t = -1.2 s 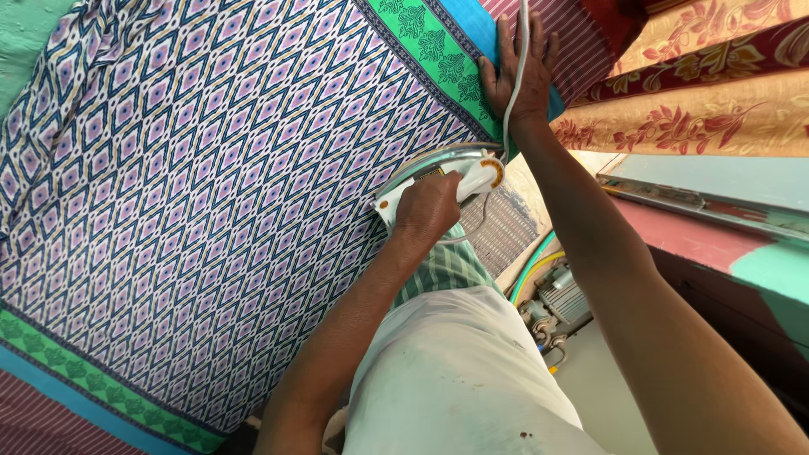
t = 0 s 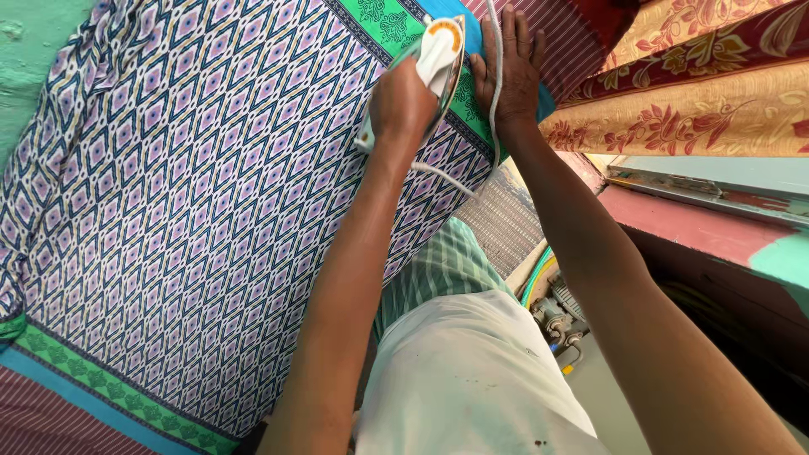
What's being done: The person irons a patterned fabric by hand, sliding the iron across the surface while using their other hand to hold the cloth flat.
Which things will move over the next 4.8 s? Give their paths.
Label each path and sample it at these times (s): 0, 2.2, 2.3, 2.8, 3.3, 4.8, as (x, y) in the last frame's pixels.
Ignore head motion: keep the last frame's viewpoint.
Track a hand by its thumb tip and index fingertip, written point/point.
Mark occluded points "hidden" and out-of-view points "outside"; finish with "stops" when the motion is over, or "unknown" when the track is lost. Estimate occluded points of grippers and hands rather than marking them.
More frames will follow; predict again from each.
white corded clothes iron: (415, 86) outside outside (315, 7) outside outside
left hand: (423, 84)/(419, 71) outside outside outside outside outside
right hand: (476, 54)/(489, 18) (468, 55)/(495, 16) (469, 46)/(498, 7) (475, 37)/outside (477, 37)/outside (447, 62)/(467, 24)

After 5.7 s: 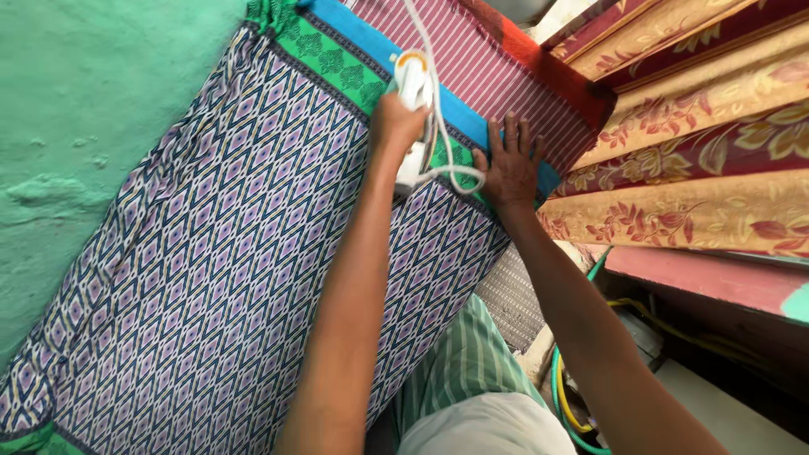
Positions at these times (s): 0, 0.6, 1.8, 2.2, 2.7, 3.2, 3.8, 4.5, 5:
white corded clothes iron: (413, 124) (423, 167) (334, 175) (353, 323) (214, 284) (286, 334) (269, 376) (207, 421) (208, 454)
left hand: (429, 108)/(418, 106) (428, 157)/(416, 141) (335, 164)/(322, 166) (352, 321)/(338, 322) (198, 277)/(178, 284) (281, 336)/(259, 341) (263, 383)/(243, 391) (201, 426)/(192, 436) outside
right hand: (475, 150)/(495, 118) (477, 151)/(498, 121) (482, 138)/(501, 107) (483, 131)/(504, 97) (461, 122)/(483, 88) (448, 106)/(473, 71) (364, 197)/(374, 159) (358, 191)/(366, 147) (320, 241)/(333, 195)

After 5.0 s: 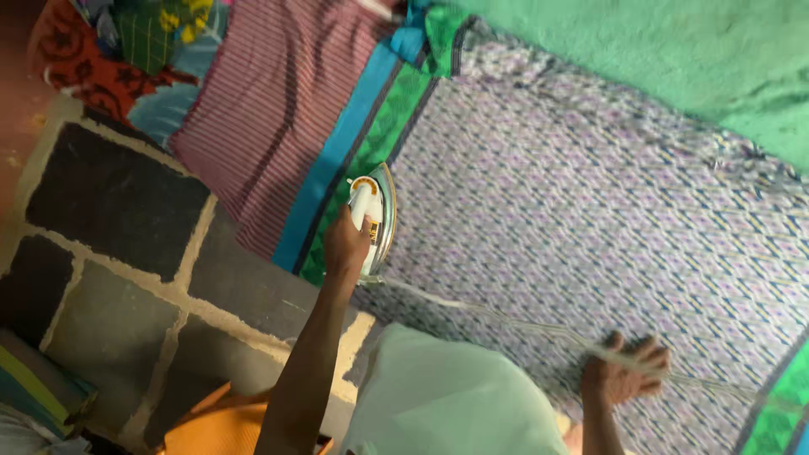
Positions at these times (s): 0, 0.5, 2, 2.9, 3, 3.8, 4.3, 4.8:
white corded clothes iron: (372, 222) (371, 130) (336, 182) (351, 157) (351, 167) (381, 161) (423, 109) (381, 211)
left hand: (370, 219)/(354, 211) (366, 114)/(351, 111) (327, 170)/(316, 163) (345, 143)/(334, 130) (346, 151)/(336, 140) (378, 151)/(367, 141) (421, 95)/(412, 85) (380, 206)/(367, 196)

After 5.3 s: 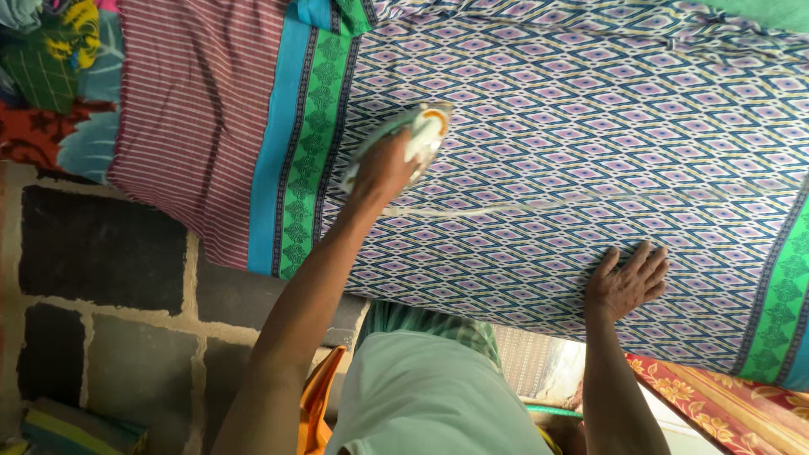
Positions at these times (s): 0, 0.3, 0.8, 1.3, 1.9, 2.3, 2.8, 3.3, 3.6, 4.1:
white corded clothes iron: (401, 149) (426, 148) (372, 85) (307, 200) (442, 229) (469, 188) (449, 123) (413, 202) (409, 110) (391, 196)
left hand: (417, 156)/(409, 129) (432, 146)/(429, 126) (369, 71)/(351, 59) (301, 193)/(287, 191) (449, 230)/(456, 205) (471, 193)/(472, 174) (455, 117)/(440, 99) (427, 199)/(409, 189) (421, 95)/(391, 76) (395, 191)/(371, 166)

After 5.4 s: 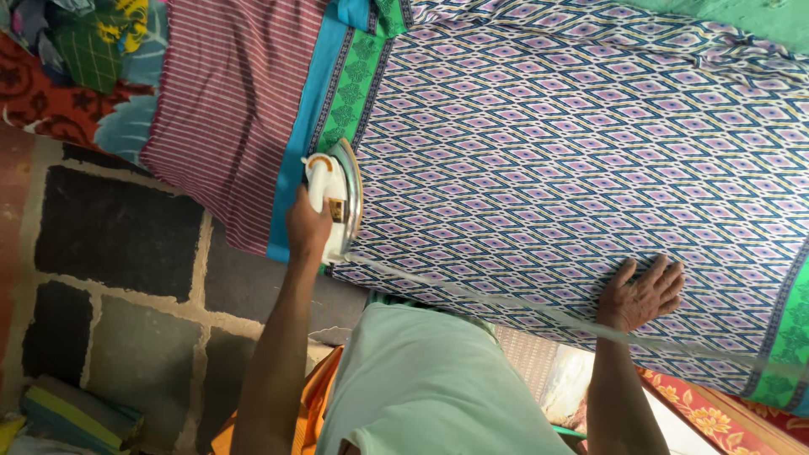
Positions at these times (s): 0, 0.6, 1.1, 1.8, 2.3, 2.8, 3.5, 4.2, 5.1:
white corded clothes iron: (331, 203) (311, 177) (317, 161) (325, 174) (325, 211) (334, 202) (505, 244) (554, 270) (434, 282)
left hand: (327, 197)/(312, 190) (304, 170)/(291, 161) (306, 151)/(293, 139) (326, 166)/(310, 155) (332, 208)/(324, 208) (332, 201)/(324, 183) (509, 250)/(517, 229) (555, 268)/(557, 260) (424, 292)/(440, 283)
right hand: (631, 261)/(666, 258) (625, 270)/(659, 265) (626, 263)/(661, 260) (633, 269)/(668, 268) (522, 244)/(556, 222) (581, 260)/(615, 242) (741, 311)/(780, 309) (738, 319)/(774, 316) (653, 320)/(681, 318)

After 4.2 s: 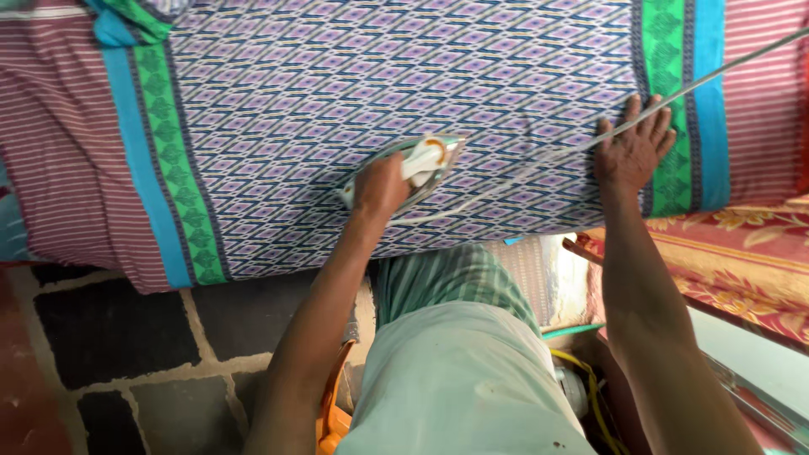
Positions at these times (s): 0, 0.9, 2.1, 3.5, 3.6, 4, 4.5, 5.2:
white corded clothes iron: (402, 176) (293, 246) (464, 216) (517, 139) (521, 131) (578, 76) (619, 3) (652, 36)
left hand: (400, 174)/(400, 165) (287, 260)/(300, 244) (460, 222)/(469, 215) (520, 134)/(515, 129) (522, 128)/(519, 120) (588, 79)/(580, 69) outside (691, 25)/(669, 22)
right hand: (600, 122)/(637, 98) (531, 170)/(556, 153) (640, 153)/(679, 131) (650, 79)/(689, 49) (662, 62)/(708, 34) (680, 34)/(724, 9) (678, 114)/(713, 89) (688, 124)/(719, 111)

